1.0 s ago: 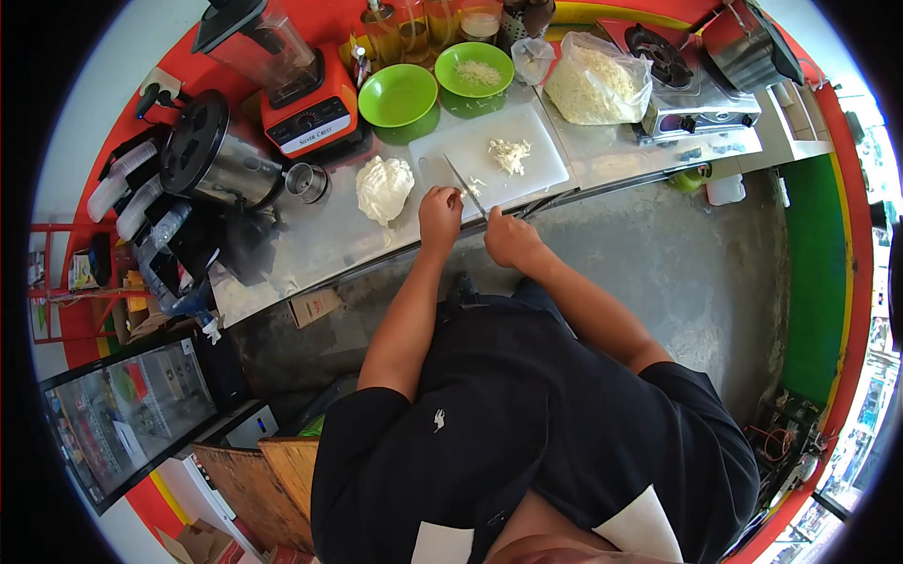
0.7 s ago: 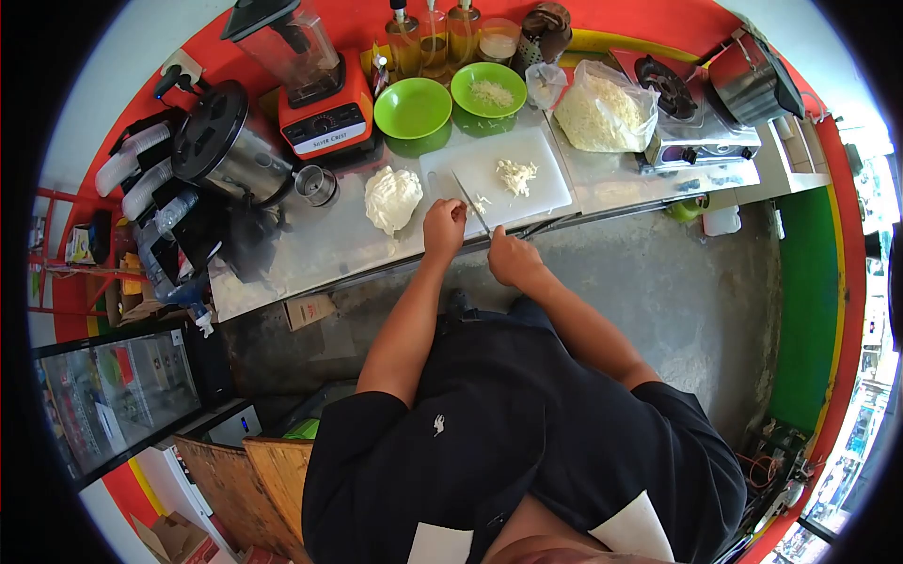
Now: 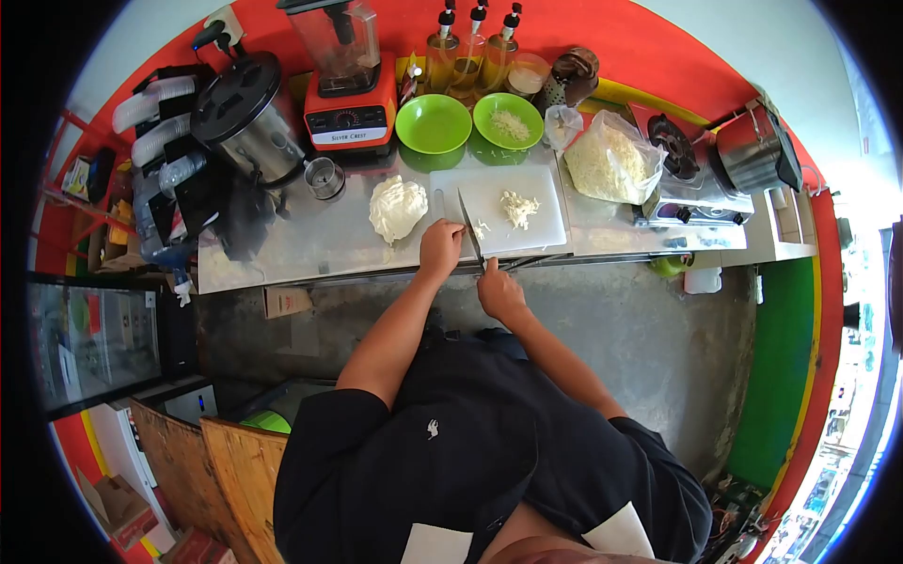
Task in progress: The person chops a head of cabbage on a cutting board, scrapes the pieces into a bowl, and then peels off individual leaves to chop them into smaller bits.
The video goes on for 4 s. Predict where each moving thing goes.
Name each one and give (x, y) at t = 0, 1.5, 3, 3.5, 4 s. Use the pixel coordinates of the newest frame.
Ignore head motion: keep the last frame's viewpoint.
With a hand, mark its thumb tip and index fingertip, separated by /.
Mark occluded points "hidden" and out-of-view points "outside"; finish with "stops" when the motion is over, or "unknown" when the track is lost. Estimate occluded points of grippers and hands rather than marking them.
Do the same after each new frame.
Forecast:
kitchen knife: (471, 230) (503, 240) (476, 220) (473, 224) (525, 216)
chopped cabbage pieces: (483, 227) (483, 227) (483, 227) (483, 227) (564, 192)
left hand: (462, 230)/(462, 227) (471, 231)/(474, 229) (473, 231)/(471, 231) (464, 234)/(457, 204) (469, 257)/(456, 213)
right hand: (486, 281)/(495, 273) (512, 282)/(522, 275) (490, 268)/(495, 261) (491, 270)/(497, 263) (534, 261)/(542, 257)

